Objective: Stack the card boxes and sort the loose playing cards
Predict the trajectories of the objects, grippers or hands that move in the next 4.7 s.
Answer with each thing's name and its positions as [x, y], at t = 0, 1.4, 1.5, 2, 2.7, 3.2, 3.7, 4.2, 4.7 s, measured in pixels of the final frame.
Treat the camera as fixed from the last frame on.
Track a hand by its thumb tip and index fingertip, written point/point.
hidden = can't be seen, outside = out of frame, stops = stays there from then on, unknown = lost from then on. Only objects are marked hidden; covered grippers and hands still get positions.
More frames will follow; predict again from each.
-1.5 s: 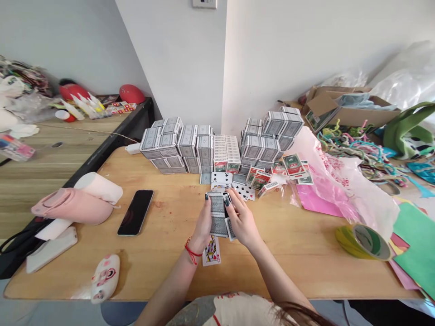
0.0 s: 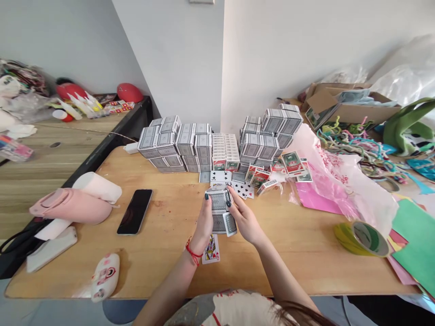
right hand: [230, 204]/[228, 188] [229, 209]/[223, 191] [230, 209]/[224, 190] [230, 212]/[229, 191] [230, 216]/[230, 189] [230, 215]/[228, 189] [230, 213]/[226, 192] [230, 213]/[227, 191] [228, 217]/[227, 191]

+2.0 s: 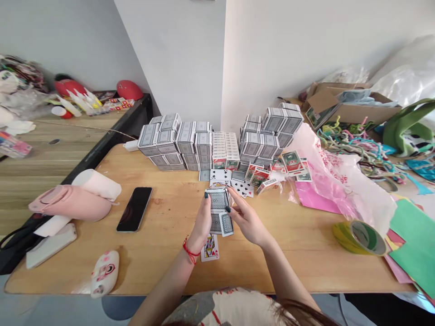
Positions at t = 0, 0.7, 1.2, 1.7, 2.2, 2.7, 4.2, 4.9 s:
L-shaped block of grey playing-card boxes: [219, 212] [220, 210] [219, 209] [219, 209] [218, 208] [217, 206] [219, 202] [223, 207]
right hand: [230, 210]/[229, 189] [230, 213]/[230, 187] [230, 212]/[228, 187] [230, 211]/[226, 190] [229, 211]/[226, 189] [228, 215]/[227, 189] [230, 207]/[228, 189] [237, 204]/[235, 189]

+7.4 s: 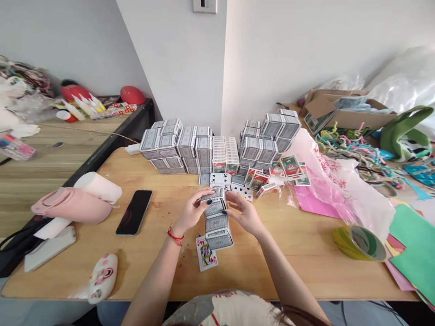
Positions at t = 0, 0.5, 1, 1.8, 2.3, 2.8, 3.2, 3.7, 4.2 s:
L-shaped block of grey playing-card boxes: [217, 220] [218, 223] [218, 221] [217, 223] [216, 222] [211, 227] stops
left hand: [211, 202]/[215, 194] [213, 202]/[218, 195] [213, 202]/[218, 196] [214, 207]/[220, 200] [215, 209]/[224, 200] [222, 205]/[230, 199] [221, 204]/[229, 198] [218, 202]/[225, 195] [216, 201]/[224, 194]
right hand: [227, 212]/[227, 192] [230, 210]/[227, 195] [230, 210]/[223, 198] [232, 209]/[230, 208] [224, 213]/[225, 213] [224, 212]/[224, 218] [225, 213]/[227, 220] [227, 213]/[227, 219] [225, 211]/[224, 217]

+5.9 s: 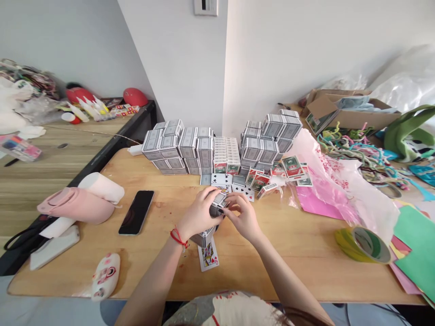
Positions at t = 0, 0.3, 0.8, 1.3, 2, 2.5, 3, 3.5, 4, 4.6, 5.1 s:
L-shaped block of grey playing-card boxes: [213, 221] [213, 221] [213, 220] [214, 220] [214, 218] [212, 217] [212, 216] [212, 207] [222, 207] [225, 209] [226, 210]
left hand: [223, 215]/[225, 192] [223, 215]/[224, 192] [222, 215]/[223, 192] [223, 215]/[222, 189] [223, 215]/[219, 187] [221, 213]/[218, 188] [219, 210]/[219, 190] [205, 198]/[197, 178] [214, 201]/[206, 182] [216, 213]/[208, 189] [218, 212]/[217, 193]
right hand: [225, 210]/[225, 203] [224, 209]/[228, 198] [225, 209]/[224, 203] [225, 209]/[225, 208] [225, 208]/[225, 209] [222, 206]/[221, 203] [220, 203]/[221, 195] [227, 203]/[221, 195] [225, 208]/[233, 189] [227, 220]/[237, 187] [234, 214]/[236, 195]

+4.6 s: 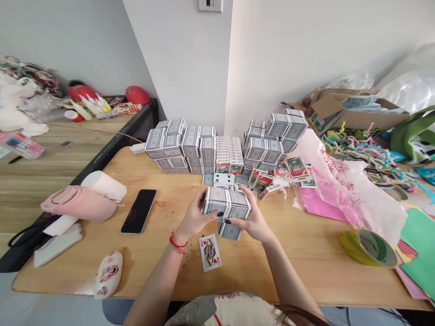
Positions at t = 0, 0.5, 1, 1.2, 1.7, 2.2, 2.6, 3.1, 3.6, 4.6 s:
L-shaped block of grey playing-card boxes: [228, 210] [230, 210] [231, 218] [232, 219] [234, 215] [233, 198] [233, 200] [237, 209] [237, 211] [229, 215]
left hand: [220, 213]/[211, 189] [222, 213]/[220, 193] [225, 209]/[219, 202] [225, 205]/[220, 202] [221, 200]/[219, 191] [227, 208]/[225, 199] [227, 210]/[228, 206] [236, 222]/[228, 201] [228, 211]/[220, 196] [210, 200]/[213, 196]
right hand: [231, 221]/[241, 187] [238, 215]/[240, 196] [241, 207]/[237, 205] [239, 206]/[236, 204] [247, 199]/[240, 196] [240, 206]/[244, 193] [239, 210]/[243, 201] [238, 216]/[244, 196] [244, 210]/[248, 195] [246, 205]/[246, 196]

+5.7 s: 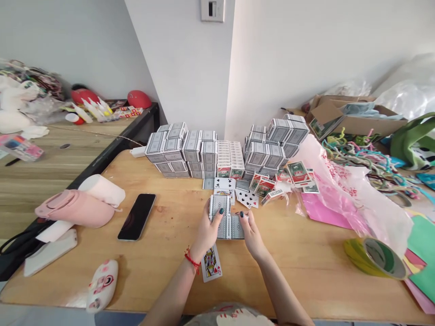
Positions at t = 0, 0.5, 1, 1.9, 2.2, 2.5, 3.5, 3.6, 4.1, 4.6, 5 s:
L-shaped block of grey playing-card boxes: [226, 221] [229, 219] [231, 232] [230, 233] [229, 232] [229, 233] [233, 224] stops
left hand: [221, 211]/[214, 197] [221, 214]/[211, 200] [223, 221]/[221, 207] [224, 218]/[226, 206] [224, 217]/[227, 205] [225, 217]/[227, 206] [229, 214]/[222, 199] [224, 211]/[219, 199] [196, 202]/[196, 206] [224, 206]/[225, 210] [223, 208]/[225, 212]
right hand: [243, 215]/[238, 218] [243, 212]/[239, 212] [236, 223]/[238, 227] [233, 223]/[237, 210] [233, 219]/[236, 214] [236, 215]/[238, 214] [242, 213]/[237, 212] [242, 211]/[237, 210] [222, 219]/[224, 226] [265, 220]/[276, 235] [249, 224]/[250, 228]

